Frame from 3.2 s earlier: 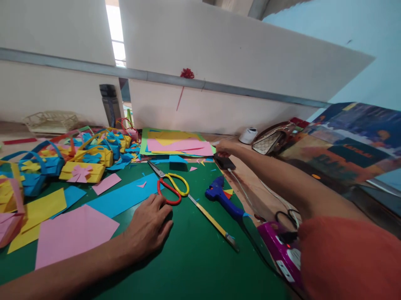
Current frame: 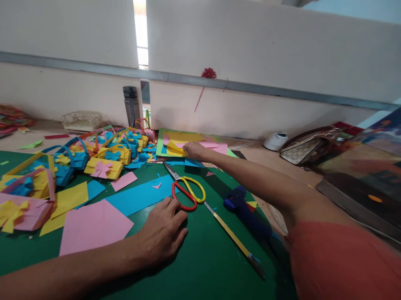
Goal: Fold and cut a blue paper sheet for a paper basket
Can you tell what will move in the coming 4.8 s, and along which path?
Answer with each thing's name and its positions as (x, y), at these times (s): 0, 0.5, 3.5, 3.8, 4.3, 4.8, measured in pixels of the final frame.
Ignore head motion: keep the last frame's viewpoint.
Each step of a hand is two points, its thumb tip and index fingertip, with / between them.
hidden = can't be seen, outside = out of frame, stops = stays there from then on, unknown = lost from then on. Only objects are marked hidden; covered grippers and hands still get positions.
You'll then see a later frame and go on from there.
large blue paper sheet: (164, 150) (164, 150) hidden (168, 150) (172, 147) (181, 125)

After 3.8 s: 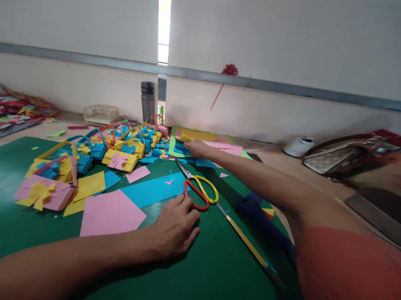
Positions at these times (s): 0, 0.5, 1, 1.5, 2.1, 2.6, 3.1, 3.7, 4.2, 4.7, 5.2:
large blue paper sheet: (180, 148) (185, 145) (197, 123) (207, 147) (217, 251) (192, 266) (182, 279) (168, 292) outside outside (160, 295)
left hand: (198, 225)/(194, 223) (198, 225)/(194, 223) (198, 224)/(197, 221) (194, 289)/(218, 299) (144, 281)/(149, 278) (96, 295)/(118, 288) outside/(123, 287) outside outside outside outside
right hand: (184, 154)/(184, 149) (185, 143)/(186, 139) (212, 95)/(210, 97) (231, 167)/(216, 163) outside/(191, 299) outside outside outside outside outside/(212, 259) outside/(213, 256)

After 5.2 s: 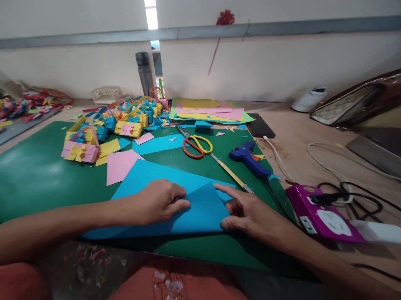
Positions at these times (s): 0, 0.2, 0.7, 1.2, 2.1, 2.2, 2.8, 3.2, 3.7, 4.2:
large blue paper sheet: (168, 200) (169, 203) (165, 205) (164, 203) (160, 202) (160, 201) (164, 200) stops
left hand: (190, 203)/(172, 207) (195, 201)/(176, 203) (180, 194)/(171, 196) (173, 183)/(164, 189) (161, 183)/(153, 191) (160, 183)/(154, 191) (161, 184)/(154, 190) (155, 189)/(150, 192) stops
right hand: (221, 221)/(208, 186) (219, 219)/(208, 185) (220, 202)/(213, 179) (227, 195)/(221, 181) (223, 204)/(217, 188) (223, 203)/(216, 190) (209, 238)/(203, 215) (209, 251)/(202, 219) stops

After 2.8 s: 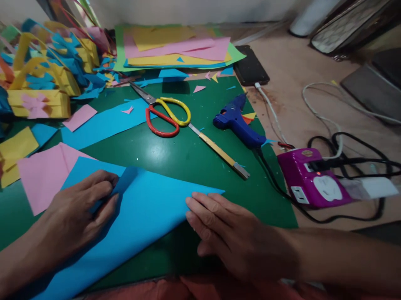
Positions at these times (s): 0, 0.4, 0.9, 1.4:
left hand: (119, 193)/(114, 201) (115, 198)/(111, 201) stops
right hand: (196, 248)/(186, 214) (197, 262)/(185, 221) stops

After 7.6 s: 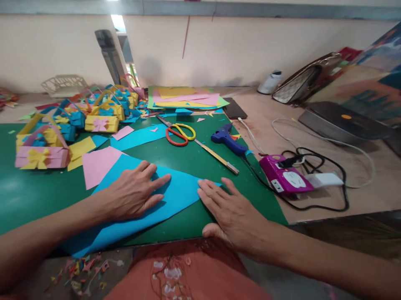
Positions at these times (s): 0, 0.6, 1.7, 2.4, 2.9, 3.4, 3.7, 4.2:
large blue paper sheet: (144, 203) (148, 204) (146, 197) (143, 202) (153, 188) (156, 183) (154, 184) (159, 187)
left hand: (163, 194)/(171, 178) (165, 200)/(173, 181) (160, 186)/(154, 166) (157, 184)/(153, 168) (158, 174)/(157, 159) (193, 197)/(181, 174) (191, 196)/(181, 176) (161, 181)/(174, 171)
right hand: (196, 227)/(194, 192) (217, 217)/(215, 187) (200, 182)/(199, 175) (203, 181)/(223, 184) (197, 158)/(204, 163) (203, 153)/(203, 154) (201, 153)/(198, 153) (202, 172)/(186, 167)

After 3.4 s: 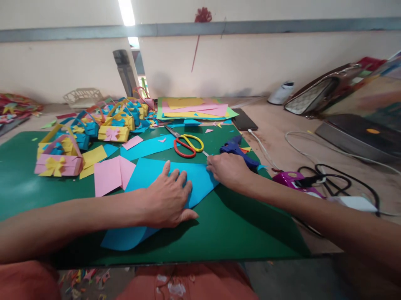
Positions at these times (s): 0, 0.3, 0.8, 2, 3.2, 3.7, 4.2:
large blue paper sheet: (162, 196) (161, 197) (165, 200) (172, 195) (163, 204) (157, 205) (162, 201)
yellow-handled craft knife: (206, 154) (206, 154) (206, 154) (206, 154) (206, 154) (226, 165) (230, 159)
left hand: (200, 214)/(188, 188) (198, 214)/(188, 189) (167, 194)/(181, 184) (162, 191)/(177, 184) (189, 196)/(186, 179) (185, 199)/(190, 179) (178, 184)/(190, 177)
right hand: (211, 166)/(211, 168) (209, 166)/(206, 166) (211, 187)/(193, 180) (206, 184)/(194, 181) (205, 191)/(192, 181) (212, 192)/(206, 178) (204, 202)/(200, 179)

